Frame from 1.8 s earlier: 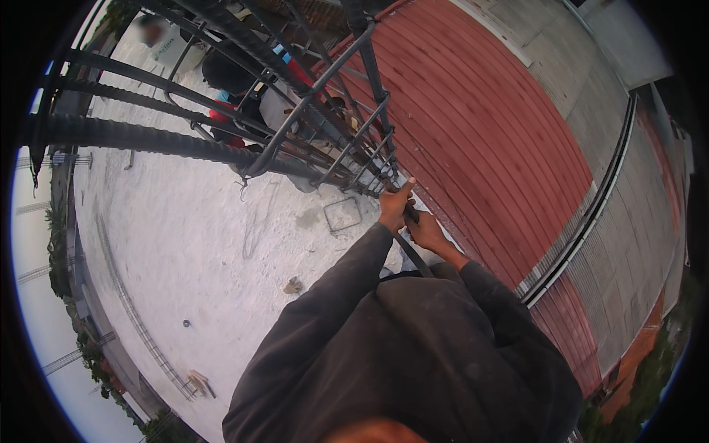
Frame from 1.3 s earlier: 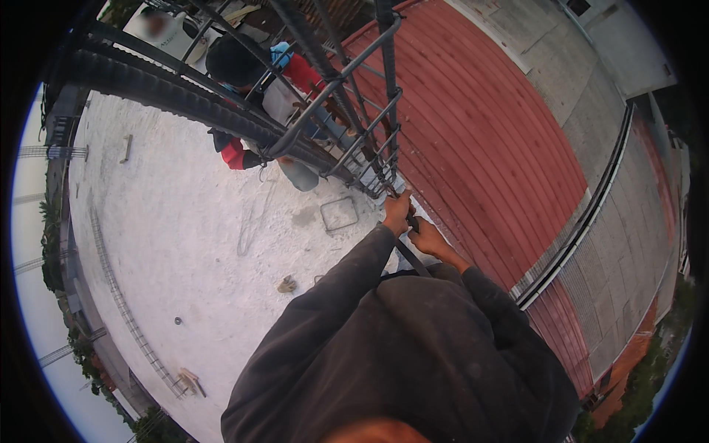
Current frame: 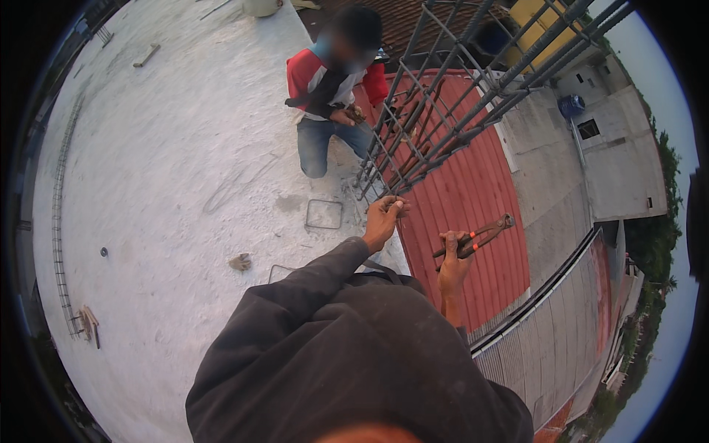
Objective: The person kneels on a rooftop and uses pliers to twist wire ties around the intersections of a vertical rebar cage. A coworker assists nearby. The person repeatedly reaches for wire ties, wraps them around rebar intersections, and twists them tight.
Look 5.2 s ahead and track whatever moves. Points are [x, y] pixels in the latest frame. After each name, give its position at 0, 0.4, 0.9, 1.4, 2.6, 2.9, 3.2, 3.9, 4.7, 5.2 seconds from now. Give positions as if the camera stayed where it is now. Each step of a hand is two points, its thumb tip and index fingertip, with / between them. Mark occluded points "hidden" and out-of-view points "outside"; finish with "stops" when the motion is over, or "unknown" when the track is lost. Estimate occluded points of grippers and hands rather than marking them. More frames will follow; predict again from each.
pliers with black and orange handles: [474, 239] [440, 239] [469, 231] [507, 176] [476, 178] [475, 160] [474, 135] [462, 105] [467, 127] [468, 103]
thin wire tie: [395, 202] [418, 209] [447, 205] [486, 154] hidden hidden hidden hidden hidden hidden
left hand: [400, 202]/[403, 201] [420, 217]/[424, 216] [429, 203]/[431, 200] [410, 142]/[410, 126] [408, 114]/[406, 110] [421, 126]/[419, 120] [431, 132]/[426, 130] [454, 124]/[433, 120] [455, 140]/[434, 123] [445, 122]/[438, 124]
right hand: [448, 235]/[451, 235] [412, 237]/[418, 244] [446, 224]/[450, 232] [489, 169]/[489, 176] [463, 179]/[465, 183] [463, 162]/[465, 166] [466, 135]/[468, 136] [460, 111]/[462, 103] [463, 131]/[467, 128] [464, 109]/[467, 100]

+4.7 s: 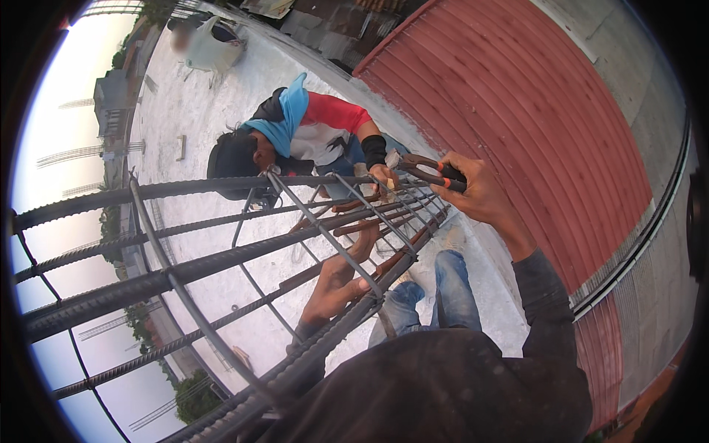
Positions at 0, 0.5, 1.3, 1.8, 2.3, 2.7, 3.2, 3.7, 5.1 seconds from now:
pliers with black and orange handles: [442, 174] [393, 179] [356, 181] [393, 219] [379, 198] [385, 191] [416, 212] [429, 211] [416, 194]
thin wire tie: hidden hidden hidden [347, 237] [344, 224] [345, 220] [368, 225] [353, 221] [349, 224]
left hand: [375, 285]/[367, 228] [358, 253]/[371, 229] [346, 231]/[365, 236] [345, 228]/[365, 230] [350, 228]/[349, 212] [354, 225]/[342, 210] [355, 225]/[346, 212] [355, 228]/[348, 209] [348, 232]/[337, 210]
right hand: [436, 188]/[443, 177] [388, 198]/[387, 176] [368, 208]/[365, 186] [364, 248]/[384, 207] [352, 223]/[372, 199] [357, 222]/[376, 205] [397, 234]/[410, 218] [443, 230]/[412, 201] [431, 207]/[443, 199]

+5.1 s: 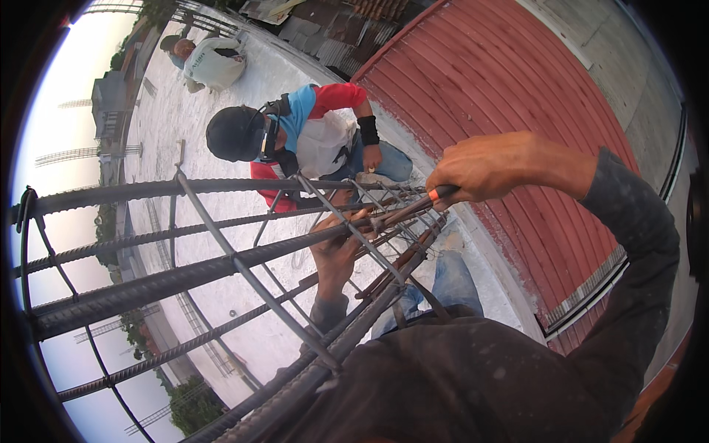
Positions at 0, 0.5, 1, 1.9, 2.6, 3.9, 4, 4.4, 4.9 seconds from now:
pliers with black and orange handles: [430, 197] [435, 207] [432, 182] [435, 208] [434, 212] [438, 220] [437, 222] [443, 208] [459, 184]
left hand: [363, 233]/[353, 212] [317, 214]/[352, 200] [335, 204]/[358, 178] [311, 186]/[380, 176] [308, 187]/[380, 177] [315, 180]/[387, 174] [317, 178]/[386, 173] [348, 164]/[393, 171] [367, 182]/[399, 189]
right hand: [444, 209]/[453, 202] [474, 239]/[460, 210] [442, 181]/[428, 168] [459, 207]/[439, 178] [463, 231]/[466, 222] [462, 253]/[462, 246] [465, 259]/[456, 235] [481, 234]/[462, 202] [475, 184]/[460, 167]

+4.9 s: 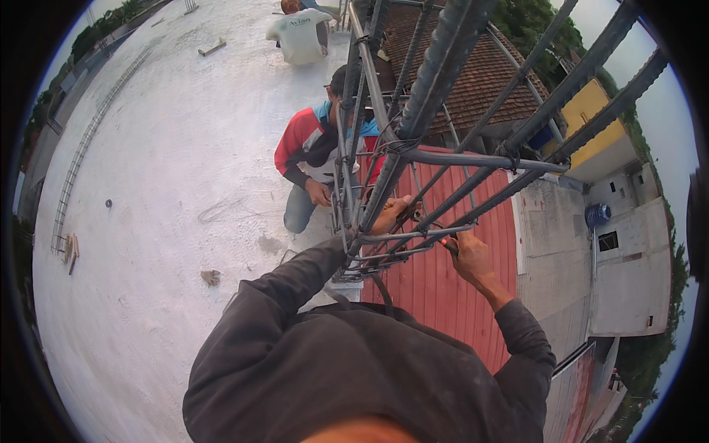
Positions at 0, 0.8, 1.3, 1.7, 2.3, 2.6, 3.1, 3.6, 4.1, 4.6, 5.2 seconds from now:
pliers with black and orange handles: [443, 238] [442, 241] [443, 246] [438, 246] [443, 256] [443, 257] [443, 247] [448, 249] [444, 249] [454, 284] [406, 342]
left hand: [409, 196]/[413, 216] [218, 126]/[244, 144] outside [170, 382]/[299, 340] [451, 246]/[446, 252] [441, 219]/[446, 228] [440, 219]/[444, 231] [440, 212]/[443, 223] [435, 218]/[443, 229] [444, 253]/[455, 252] [413, 306]/[418, 307]
right hand: [451, 245]/[452, 230] [442, 250]/[446, 256] [442, 258]/[439, 262] [442, 267]/[447, 242] [435, 263]/[441, 266] [436, 275]/[436, 269] [440, 263]/[449, 256] [446, 260]/[458, 247] [440, 274]/[444, 274] [439, 314]/[445, 311] [399, 360]/[389, 361]

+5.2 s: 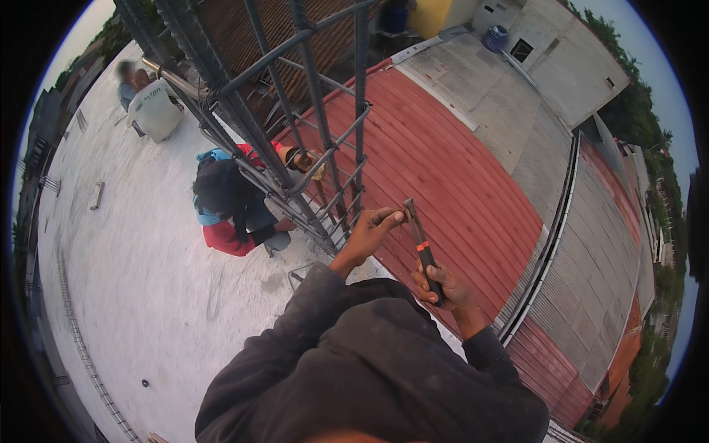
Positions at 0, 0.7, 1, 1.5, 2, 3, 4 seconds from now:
pliers with black and orange handles: [422, 246] [406, 298] [421, 311] [422, 286] [390, 281] [404, 269] [456, 265]
thin wire tie: hidden hidden hidden hidden hidden [369, 281] [414, 265]
left hand: [400, 216]/[406, 213] [397, 252]/[400, 246] [371, 255]/[372, 259] [376, 269]/[373, 285] [355, 282]/[358, 289] [366, 282]/[364, 282] [404, 270]/[411, 281]
right hand: [430, 263]/[425, 272] [413, 316]/[393, 304] [416, 330]/[409, 297] [392, 284]/[393, 276] [360, 284]/[358, 281] [383, 263]/[377, 269] [428, 256]/[426, 255]

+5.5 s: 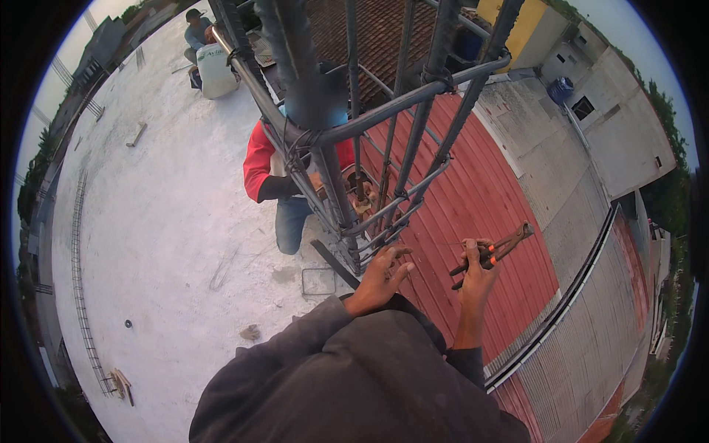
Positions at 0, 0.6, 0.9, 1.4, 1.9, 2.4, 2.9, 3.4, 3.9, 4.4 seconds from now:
pliers with black and orange handles: [492, 254] [433, 178] [416, 170] [403, 181] [390, 185] [401, 196] [397, 197] [398, 194] [402, 196] [412, 196]
thin wire tie: [444, 245] [401, 179] [388, 176] [377, 190] [369, 195] [379, 207] [378, 208] [381, 202] [385, 200] [389, 200]
left hand: [413, 268]/[410, 251] [406, 257]/[388, 222] [387, 228]/[367, 206] [341, 204]/[356, 200] [360, 205]/[365, 196] [362, 212]/[365, 202] [369, 212]/[365, 204] [377, 213]/[372, 204] [370, 203]/[373, 196] [376, 210]/[369, 199]
right hand: [472, 240]/[475, 242] [413, 175]/[415, 178] [397, 169]/[397, 173] [385, 184]/[387, 186] [376, 187]/[374, 193] [386, 207]/[382, 194] [386, 211]/[389, 198] [387, 203]/[393, 195] [392, 198]/[396, 202] [400, 199]/[392, 201]

